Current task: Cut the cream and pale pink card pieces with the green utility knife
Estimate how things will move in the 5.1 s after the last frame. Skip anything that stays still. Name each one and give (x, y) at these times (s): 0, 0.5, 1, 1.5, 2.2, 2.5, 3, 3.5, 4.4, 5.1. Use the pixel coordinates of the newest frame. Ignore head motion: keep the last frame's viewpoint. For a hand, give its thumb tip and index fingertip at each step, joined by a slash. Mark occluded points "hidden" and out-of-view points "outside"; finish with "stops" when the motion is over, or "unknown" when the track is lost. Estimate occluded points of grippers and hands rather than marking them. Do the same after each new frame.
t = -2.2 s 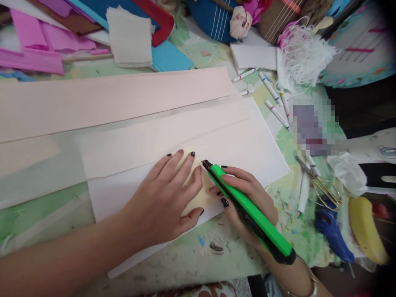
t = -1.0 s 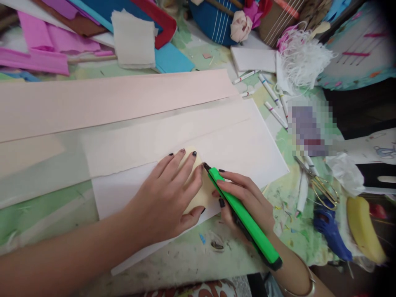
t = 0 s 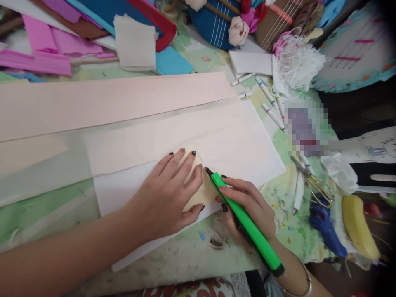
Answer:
green utility knife: (245, 221) (246, 228) (248, 234) (250, 236) (253, 243) (256, 245) (255, 250) (250, 251) (256, 251) (261, 254)
left hand: (200, 201)/(202, 170) (199, 202)/(203, 172) (199, 201)/(204, 173) (200, 202)/(205, 173) (199, 201)/(208, 174) stops
right hand: (229, 205)/(220, 193) (232, 213)/(222, 199) (234, 219)/(224, 203) (231, 223)/(224, 204) (236, 228)/(227, 210) (237, 232)/(229, 214) (237, 236)/(229, 219) (238, 239)/(224, 223) (239, 239)/(231, 222) (244, 243)/(235, 227)

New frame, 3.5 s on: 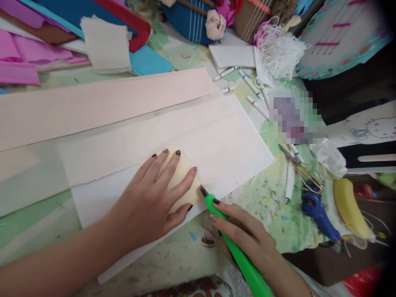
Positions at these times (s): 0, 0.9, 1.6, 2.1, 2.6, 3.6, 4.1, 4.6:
green utility knife: (238, 246) (245, 245) (250, 248) (250, 250) (253, 252) (286, 236) (210, 122) (173, 132)
right hand: (227, 235)/(211, 221) (229, 234)/(219, 218) (235, 238)/(223, 223) (236, 241)/(224, 225) (237, 243)/(226, 227) (262, 221)/(268, 203) (193, 112)/(196, 123) (154, 130)/(166, 137)

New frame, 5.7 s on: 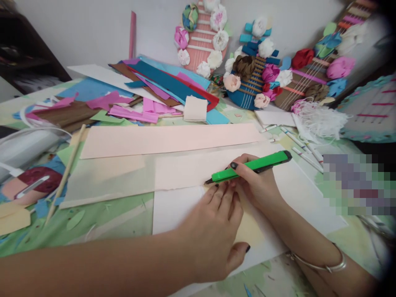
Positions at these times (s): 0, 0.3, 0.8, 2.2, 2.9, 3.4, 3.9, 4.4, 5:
green utility knife: (249, 167) (251, 167) (250, 167) (250, 166) (251, 167) (252, 166) (253, 167) (255, 166) (260, 164)
right hand: (230, 163)/(236, 170) (232, 163)/(238, 169) (232, 162)/(240, 171) (232, 163)/(238, 171) (232, 163)/(239, 172) (233, 164)/(240, 171) (235, 163)/(241, 171) (236, 163)/(242, 171) (239, 162)/(245, 170)

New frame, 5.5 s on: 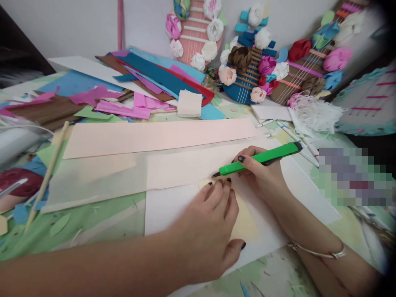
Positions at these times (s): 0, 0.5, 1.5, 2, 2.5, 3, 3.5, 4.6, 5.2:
green utility knife: (257, 159) (262, 157) (264, 157) (267, 157) (268, 156) (271, 155) (272, 156) (279, 146) (280, 146)
cream card piece: (225, 214) (225, 214) (225, 214) (225, 214) (225, 214) (225, 214) (225, 214) (224, 223) (160, 251)
left hand: (245, 243)/(236, 196) (244, 241)/(235, 196) (244, 243)/(235, 197) (243, 242)/(235, 197) (243, 241)/(235, 197) (244, 242)/(236, 197) (244, 242)/(235, 197) (247, 260)/(231, 204) (168, 284)/(182, 229)
right hand: (238, 157)/(244, 165) (242, 155)/(249, 163) (246, 154)/(252, 161) (248, 153)/(255, 160) (250, 152)/(256, 159) (253, 152)/(259, 159) (255, 152)/(260, 158) (277, 136)/(279, 142) (281, 134)/(281, 140)

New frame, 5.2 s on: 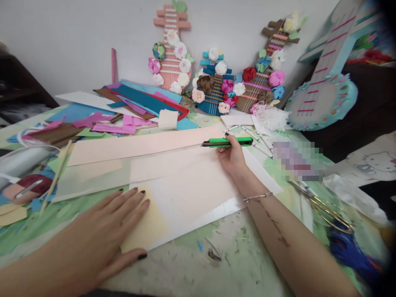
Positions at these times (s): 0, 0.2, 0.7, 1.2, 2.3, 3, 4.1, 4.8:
green utility knife: (228, 142) (230, 142) (230, 139) (237, 135) (253, 126) (262, 121) (256, 143) (259, 141)
cream card piece: (137, 221) (136, 232) stops
pale pink card piece: (202, 177) (205, 178) (207, 176) (208, 168) (213, 165) (211, 159) (206, 157) (206, 147)
left hand: (143, 243)/(154, 205) (175, 224)/(182, 195) (200, 196)/(206, 193) (191, 178)/(201, 176) unknown
right hand: (225, 134)/(229, 137) (228, 132)/(231, 137) (231, 130)/(233, 136) (238, 126)/(239, 131) (255, 116)/(256, 123) (267, 108)/(265, 118) (233, 144)/(239, 138) (238, 134)/(243, 132)

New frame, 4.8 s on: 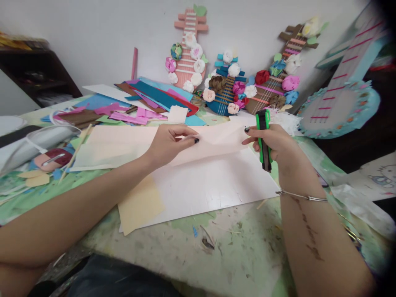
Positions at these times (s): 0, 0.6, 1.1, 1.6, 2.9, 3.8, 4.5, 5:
green utility knife: (264, 140) (249, 157) (247, 158) (248, 157) (233, 156) (218, 158) (203, 154) (203, 153)
pale pink card piece: (211, 143) (207, 142) (202, 145) (198, 145) (191, 143) (180, 147) (177, 146) (176, 143)
left hand: (198, 140)/(200, 138) (198, 132)/(199, 130) (198, 130)/(199, 128) (185, 134)/(183, 129) (174, 146)/(172, 147) (156, 154)/(158, 147) (155, 151)/(158, 146) (153, 146)/(156, 142)
right hand: (244, 133)/(249, 130) (232, 150)/(237, 149) (232, 153)/(235, 151) (235, 151)/(237, 149) (217, 150)/(220, 148) (206, 151)/(205, 148) (191, 147)/(193, 144) (193, 145)/(196, 141)

